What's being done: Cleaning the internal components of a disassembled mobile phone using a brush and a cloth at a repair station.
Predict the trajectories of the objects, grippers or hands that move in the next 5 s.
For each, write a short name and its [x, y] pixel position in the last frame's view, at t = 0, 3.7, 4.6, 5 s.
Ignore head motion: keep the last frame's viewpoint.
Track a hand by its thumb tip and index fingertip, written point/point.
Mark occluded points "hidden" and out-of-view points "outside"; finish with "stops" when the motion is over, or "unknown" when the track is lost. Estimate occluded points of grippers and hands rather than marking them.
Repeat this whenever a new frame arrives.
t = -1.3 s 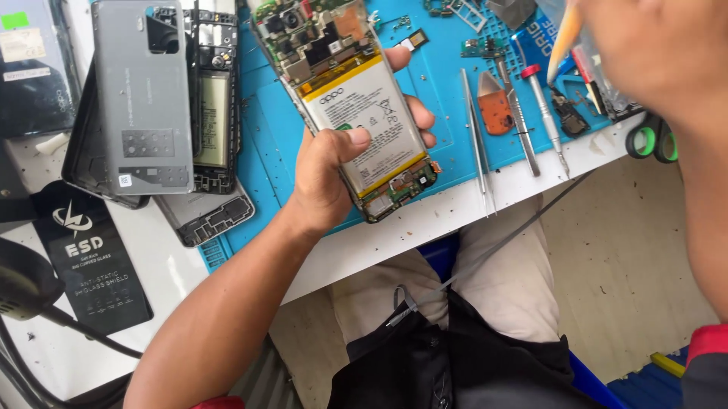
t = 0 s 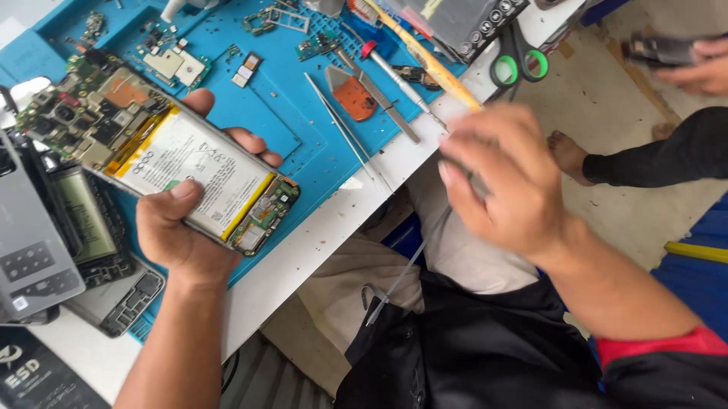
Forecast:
opened Oppo phone with exposed battery: [159, 153] [182, 163] [195, 164] [190, 164]
white tissue cloth: hidden [551, 247] [378, 245] [375, 264]
left hand: [194, 194]/[209, 100] [196, 192]/[219, 100] [207, 190]/[230, 109] [180, 206]/[246, 106]
right hand: [444, 157]/[444, 136] [530, 221]/[537, 232] [396, 242]/[388, 216] [378, 246]/[378, 225]

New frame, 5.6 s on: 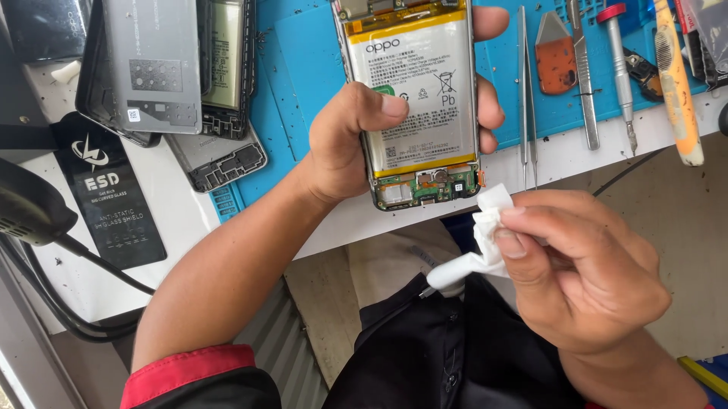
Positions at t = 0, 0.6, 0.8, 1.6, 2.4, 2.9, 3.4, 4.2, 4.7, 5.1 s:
opened Oppo phone with exposed battery: [409, 70] [403, 73] [399, 68] [411, 72] [398, 51] [403, 49] [399, 58] [416, 78] stops
white tissue cloth: [483, 241] [464, 205] [463, 202] [464, 214] [657, 259] hidden hidden hidden hidden hidden
left hand: [399, 112]/[500, 27] [408, 117]/[486, 18] [404, 114]/[484, 16] [415, 122]/[496, 22] [412, 104]/[482, 14] [412, 109]/[489, 14] [410, 102]/[482, 10] [421, 116]/[494, 20] stops
right hand: [507, 227]/[515, 213] [483, 201]/[477, 170] [489, 201]/[479, 171] [490, 215]/[479, 182] [680, 241]/[682, 236] unknown

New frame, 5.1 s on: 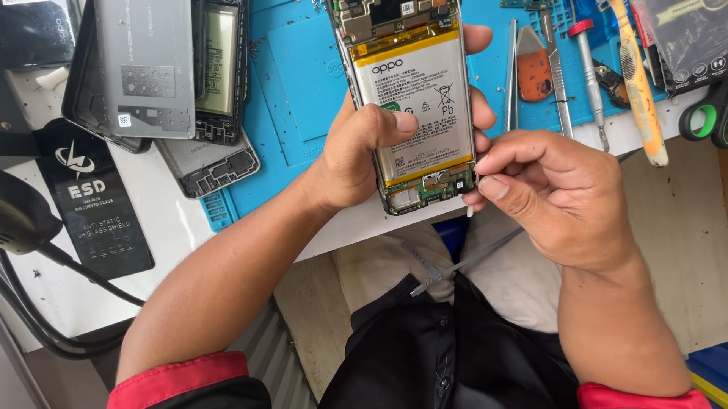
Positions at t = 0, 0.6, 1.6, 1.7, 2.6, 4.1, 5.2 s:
left hand: [413, 122]/[478, 35] [412, 128]/[476, 35] [413, 128]/[474, 38] [413, 128]/[474, 39] [418, 136]/[477, 50] [414, 132]/[478, 49] [414, 124]/[478, 39]
right hand: [488, 188]/[482, 167] [471, 177]/[472, 170] [473, 179]/[474, 170] [472, 180]/[475, 172] [463, 183]/[479, 170] [464, 184]/[479, 173] [474, 172]/[485, 164]

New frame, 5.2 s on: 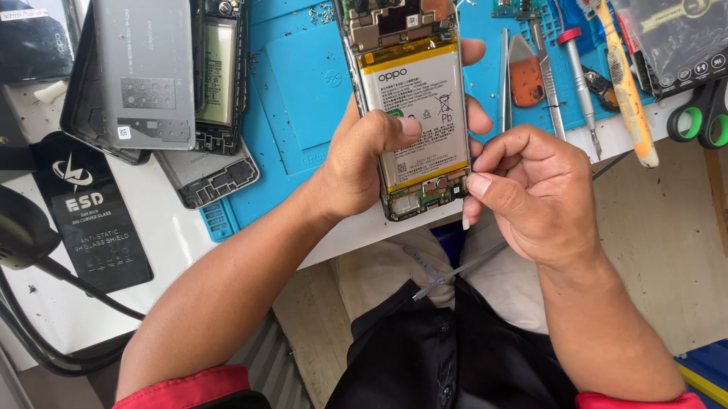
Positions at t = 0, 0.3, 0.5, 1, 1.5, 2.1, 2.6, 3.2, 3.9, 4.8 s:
left hand: [412, 131]/[472, 48] [410, 127]/[467, 48] [410, 127]/[465, 46] [411, 127]/[465, 49] [409, 127]/[464, 45] stops

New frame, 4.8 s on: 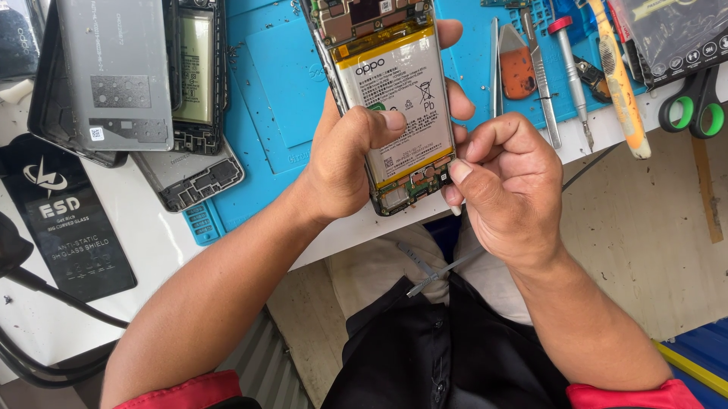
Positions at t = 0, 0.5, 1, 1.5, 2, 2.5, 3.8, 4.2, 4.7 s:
opened Oppo phone with exposed battery: [384, 84] [385, 86] [386, 87] [382, 84] [381, 83] [381, 83] [378, 72] [426, 108] [437, 114]
left hand: [395, 126]/[449, 31] [399, 123]/[454, 31] [398, 127]/[450, 31] [393, 125]/[448, 29] [391, 126]/[448, 30] [391, 128]/[449, 30] [398, 120]/[434, 24] [416, 163]/[472, 129] [416, 175]/[478, 135]
right hand: [456, 167]/[474, 159] [460, 172]/[470, 159] [456, 171]/[470, 159] [457, 169]/[469, 158] [455, 172]/[467, 159] [455, 173]/[468, 161] [438, 166]/[465, 94] [486, 66]/[486, 38] [477, 75]/[484, 50]

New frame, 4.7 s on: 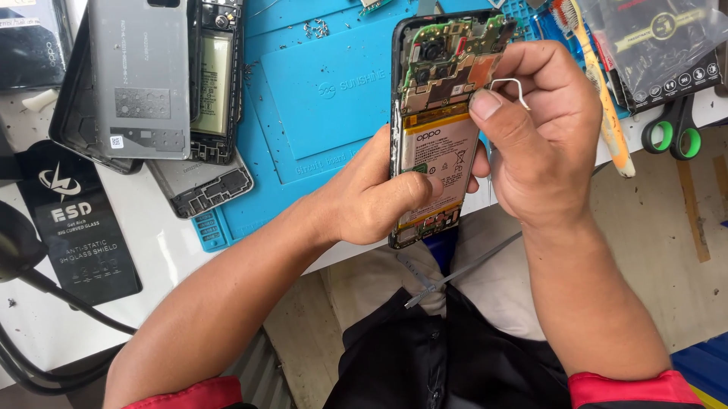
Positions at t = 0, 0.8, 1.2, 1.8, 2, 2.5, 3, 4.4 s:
opened Oppo phone with exposed battery: [441, 131] [457, 152] [474, 150] [493, 156] [495, 161] [481, 166] [477, 161] [472, 159]
left hand: [422, 186]/[479, 151] [444, 209]/[482, 186] [444, 215]/[449, 199] [437, 228]/[489, 182] [438, 229]/[512, 150] [447, 227]/[489, 210] [444, 224]/[498, 209] [447, 216]/[489, 205]
right hand: [479, 97]/[484, 76] [502, 133]/[487, 102] [507, 154]/[513, 114] [514, 164]/[508, 131] [515, 168]/[515, 134] [518, 169]/[515, 125] [512, 159]/[512, 124] [495, 142]/[515, 76]

